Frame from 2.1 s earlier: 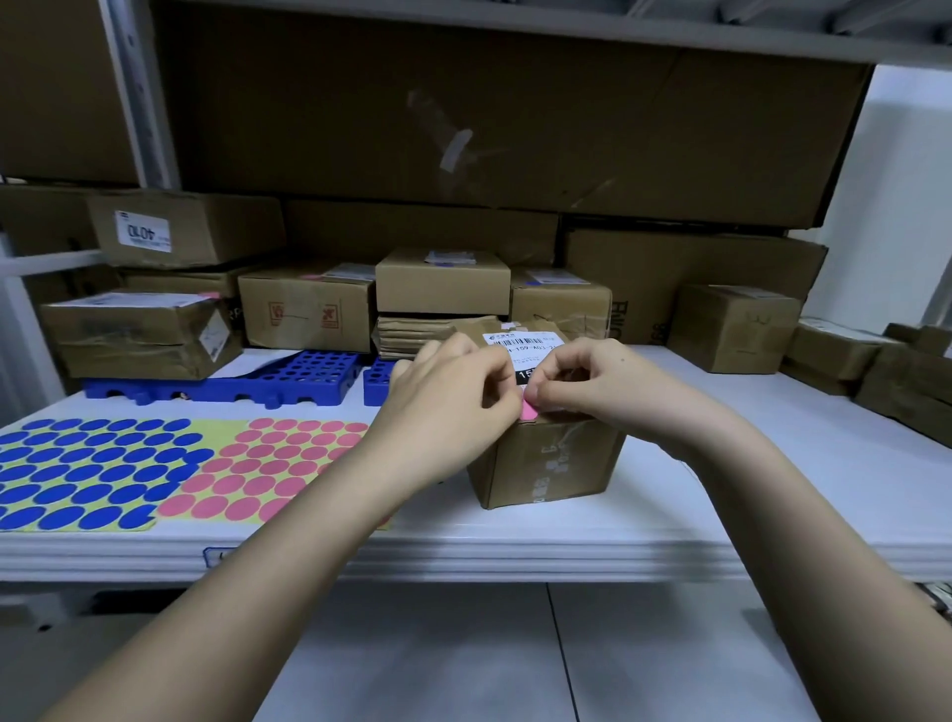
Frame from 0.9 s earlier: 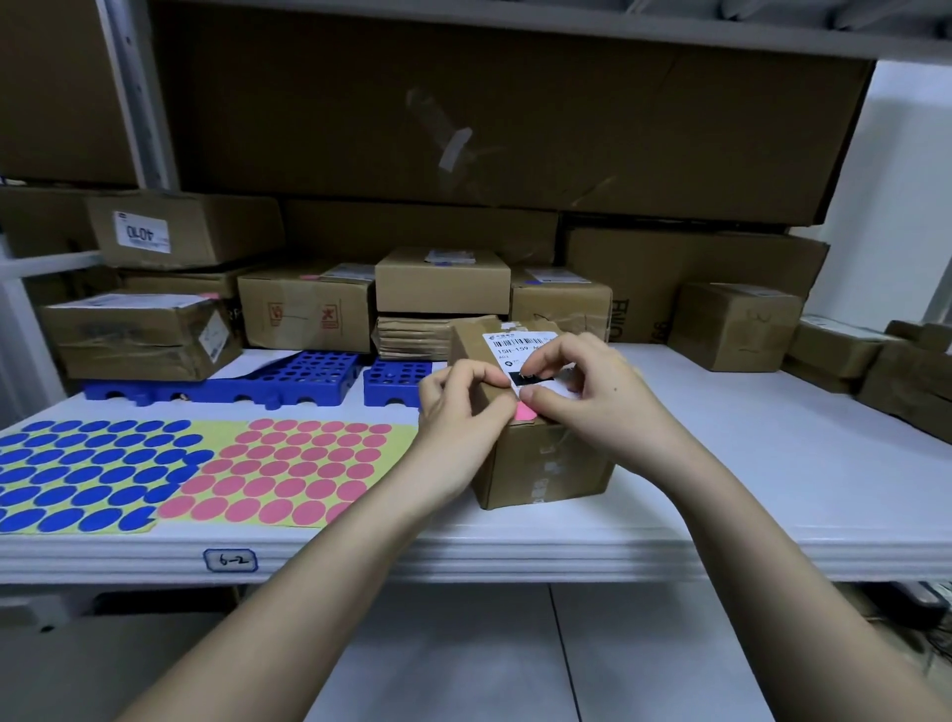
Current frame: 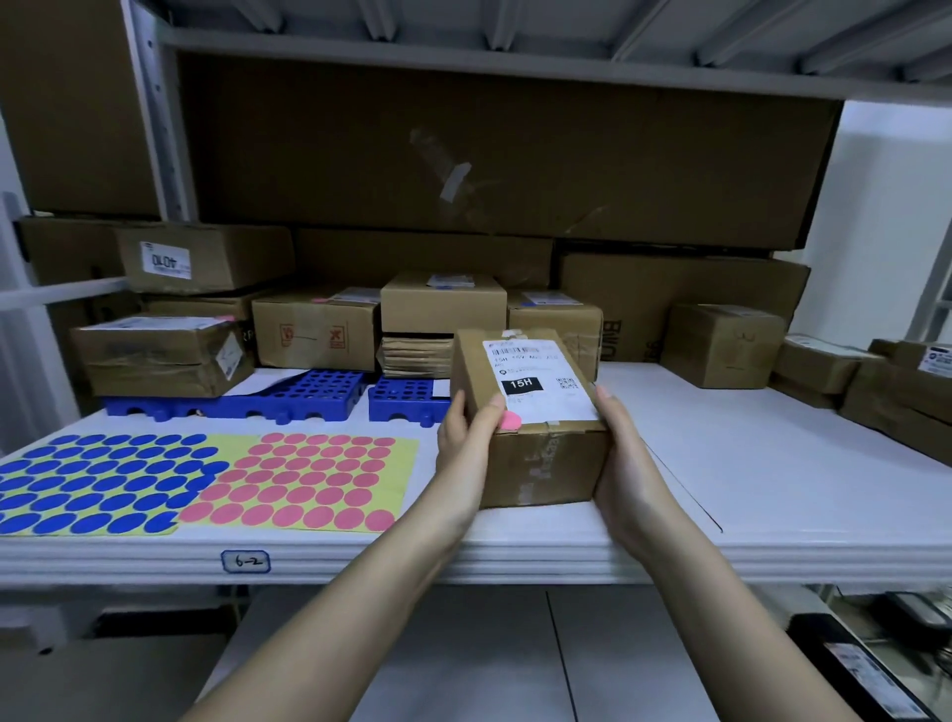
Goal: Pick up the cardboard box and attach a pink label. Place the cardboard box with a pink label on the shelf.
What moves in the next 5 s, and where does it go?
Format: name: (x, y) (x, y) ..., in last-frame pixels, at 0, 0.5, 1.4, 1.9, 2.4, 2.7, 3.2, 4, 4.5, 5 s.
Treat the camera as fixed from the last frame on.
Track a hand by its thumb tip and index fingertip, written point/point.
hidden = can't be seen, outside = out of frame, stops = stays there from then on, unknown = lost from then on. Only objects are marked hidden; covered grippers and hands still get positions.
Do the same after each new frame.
taped cardboard box with 15H shipping label: (531, 418) (457, 333) (292, 244) (311, 269) (313, 268) (317, 269) (318, 269) (303, 264) stops
round pink sticker: (509, 421) (410, 328) hidden hidden hidden hidden hidden hidden hidden hidden
left hand: (509, 387)/(473, 378) (407, 316)/(428, 328) (226, 221)/(230, 228) (265, 261)/(249, 250) (254, 275)/(243, 260) (239, 272)/(233, 259) (240, 270)/(233, 259) (377, 261)/(366, 252) (573, 289)/(573, 300) (697, 336)/(684, 332)
right hand: (590, 384)/(534, 391) (484, 305)/(520, 268) (271, 226)/(326, 192) (285, 252)/(336, 223) (294, 253)/(345, 235) (313, 266)/(346, 239) (324, 278)/(353, 250) (398, 250)/(404, 248) (606, 289)/(604, 307) (740, 340)/(735, 352)

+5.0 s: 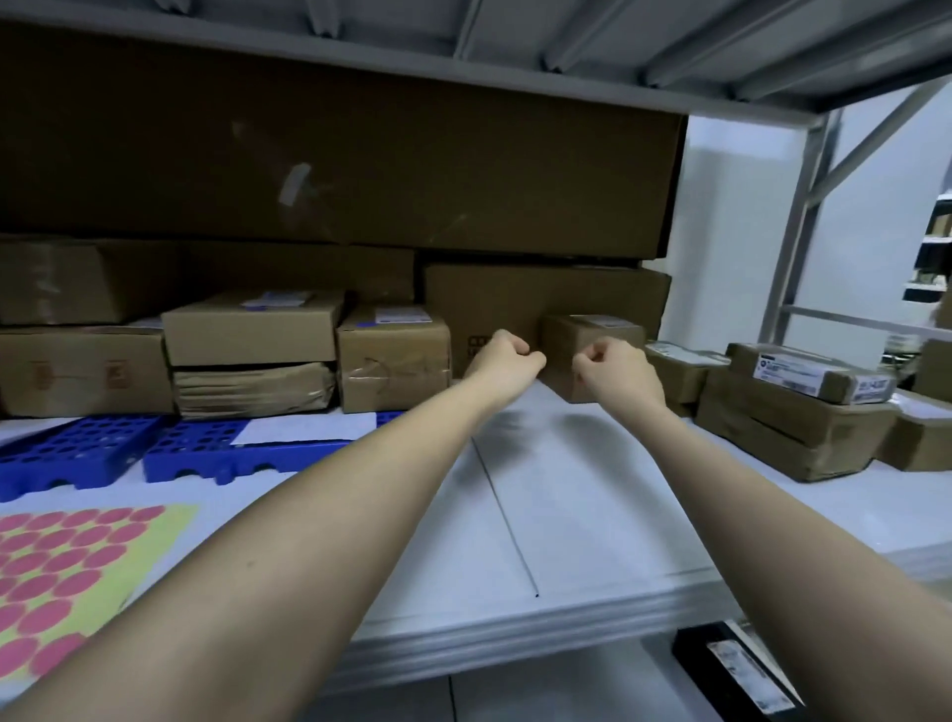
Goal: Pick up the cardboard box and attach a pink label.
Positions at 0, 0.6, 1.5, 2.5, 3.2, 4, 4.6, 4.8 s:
cardboard box marked 3-1: (580, 347) (602, 360) (589, 347) (427, 331) (277, 355) (248, 386) (231, 415) (222, 421)
left hand: (536, 355)/(528, 350) (588, 352)/(556, 327) (603, 316)/(560, 322) (312, 296)/(318, 315) (77, 368)/(132, 355) (54, 412)/(151, 374) (16, 419)/(150, 384) (13, 421)/(140, 383)
right hand: (582, 357)/(579, 370) (616, 335)/(651, 320) (625, 301)/(629, 298) (422, 313)/(466, 299) (249, 375)/(290, 338) (203, 424)/(288, 353) (228, 450)/(284, 359) (219, 452)/(278, 362)

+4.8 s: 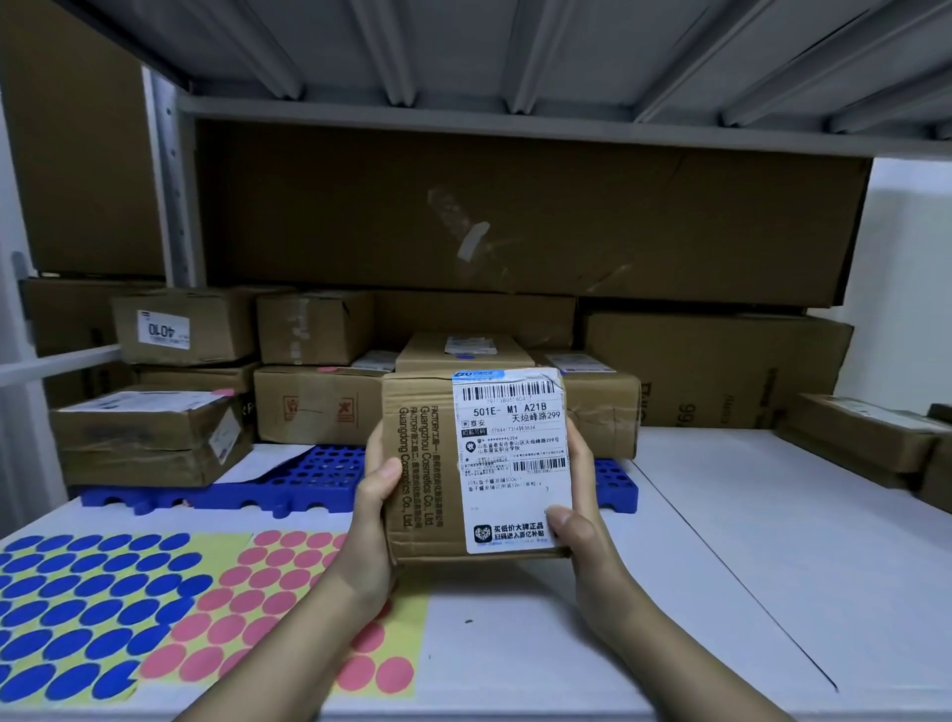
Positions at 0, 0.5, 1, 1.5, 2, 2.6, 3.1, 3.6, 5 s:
cardboard box marked 3-1: (476, 466) (474, 454) (479, 438) (528, 520) (549, 522) stops
sheet of pink dot stickers: (271, 601) (271, 601) (271, 601) (271, 601) (271, 601) (271, 601) (271, 601) (271, 601) (334, 606)
left hand: (412, 467)/(428, 429) (410, 459)/(432, 430) (389, 438)/(443, 427) (447, 432)/(504, 453) (498, 432)/(512, 451) (428, 442)/(437, 430) (337, 572)/(364, 569) (350, 654)/(379, 615) outside
right hand: (538, 504)/(544, 416) (540, 498)/(548, 417) (568, 465)/(534, 420) (615, 474)/(557, 470) (614, 471)/(572, 451) (620, 467)/(638, 421) (373, 626)/(370, 618) (382, 645)/(376, 640) outside/(386, 704)

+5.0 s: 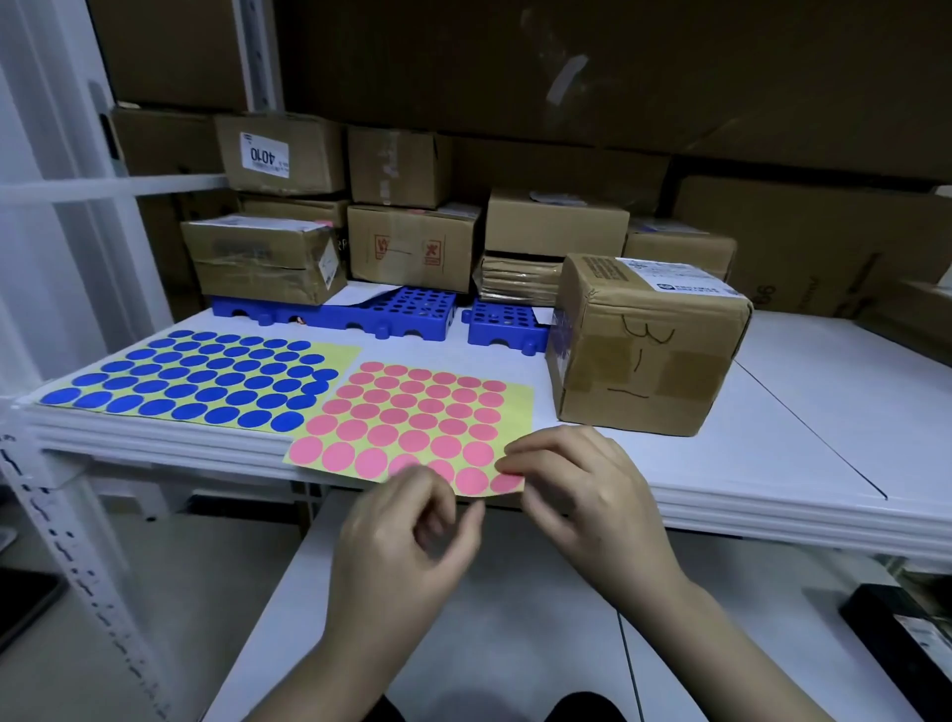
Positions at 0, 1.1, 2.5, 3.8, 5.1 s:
sheet of pink dot stickers: (416, 426) (412, 423) (416, 418) (421, 388) (504, 363)
round pink sticker: (507, 482) (517, 457) (523, 447) (510, 428) (677, 262)
left hand: (477, 502)/(444, 522) (498, 447)/(501, 434) (498, 428)/(510, 420) (472, 414)/(476, 402) (676, 241)/(676, 251)
right hand: (517, 474)/(501, 458) (520, 448)/(522, 442) (518, 440)/(523, 432) (513, 414)/(519, 420) (678, 245)/(682, 251)

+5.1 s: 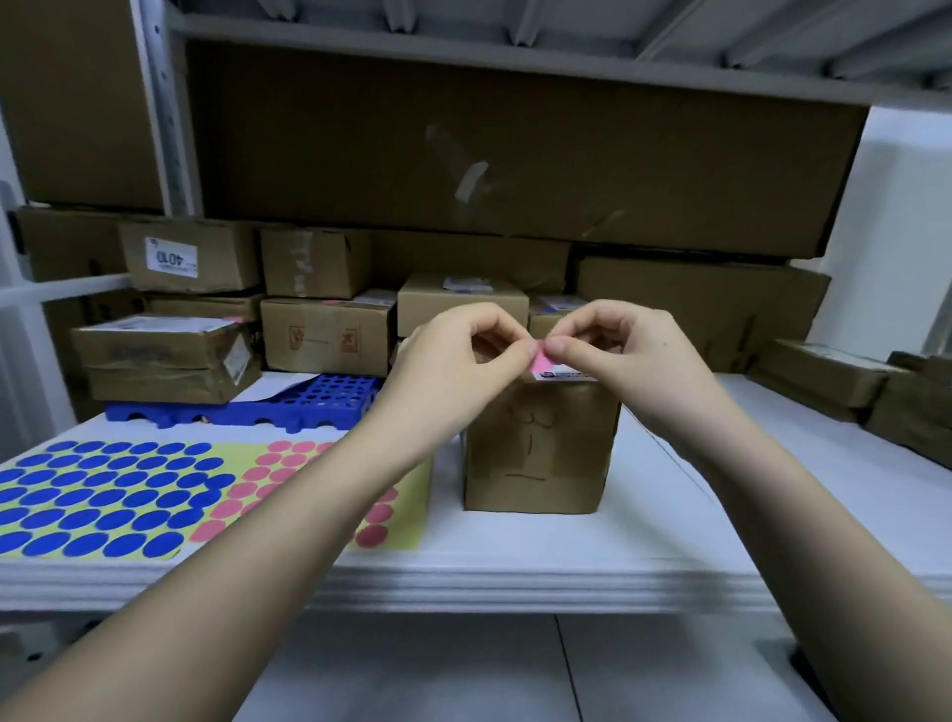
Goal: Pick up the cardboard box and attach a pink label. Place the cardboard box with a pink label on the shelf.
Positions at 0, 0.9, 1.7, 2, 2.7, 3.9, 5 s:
cardboard box marked 3-1: (540, 429) (540, 429) (540, 429) (540, 429) (540, 429) (453, 343) (289, 336)
round pink sticker: (540, 359) (536, 362) (535, 376) (535, 379) hidden (458, 374) hidden
left hand: (536, 340)/(538, 349) (542, 348)/(533, 362) (528, 357)/(520, 365) (530, 363)/(508, 361) (539, 372)/(516, 361) (346, 325)/(390, 307) (247, 309)/(208, 295)
right hand: (540, 343)/(542, 349) (531, 347)/(529, 361) (529, 363)/(535, 372) (522, 368)/(533, 370) (525, 362)/(534, 359) (528, 318)/(522, 295) (313, 238)/(345, 269)

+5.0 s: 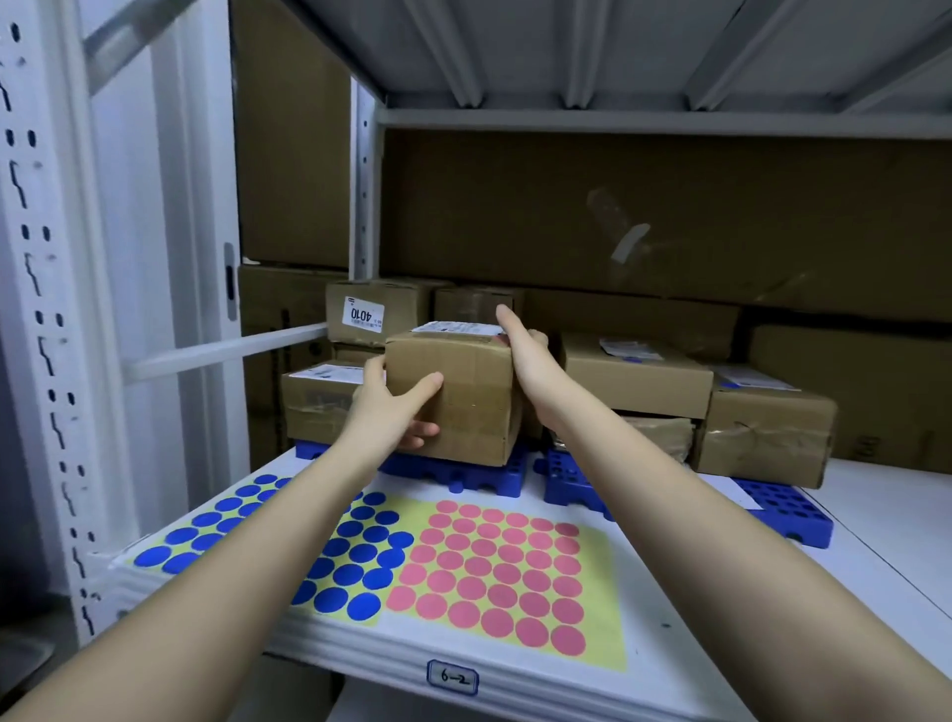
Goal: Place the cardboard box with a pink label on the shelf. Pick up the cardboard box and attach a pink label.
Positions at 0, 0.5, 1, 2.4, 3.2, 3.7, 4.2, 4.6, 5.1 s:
cardboard box marked 3-1: (455, 395) (463, 414) (458, 412) (454, 405) (454, 405) (454, 405) hidden hidden hidden
left hand: (438, 372)/(399, 354) (443, 407)/(398, 375) (367, 413)/(363, 368) (386, 350)/(384, 317) (845, 453)/(832, 446) outside outside outside outside
right hand: (500, 305)/(515, 333) (467, 385)/(510, 341) (469, 401)/(509, 351) (532, 375)/(562, 339) outside outside outside outside outside

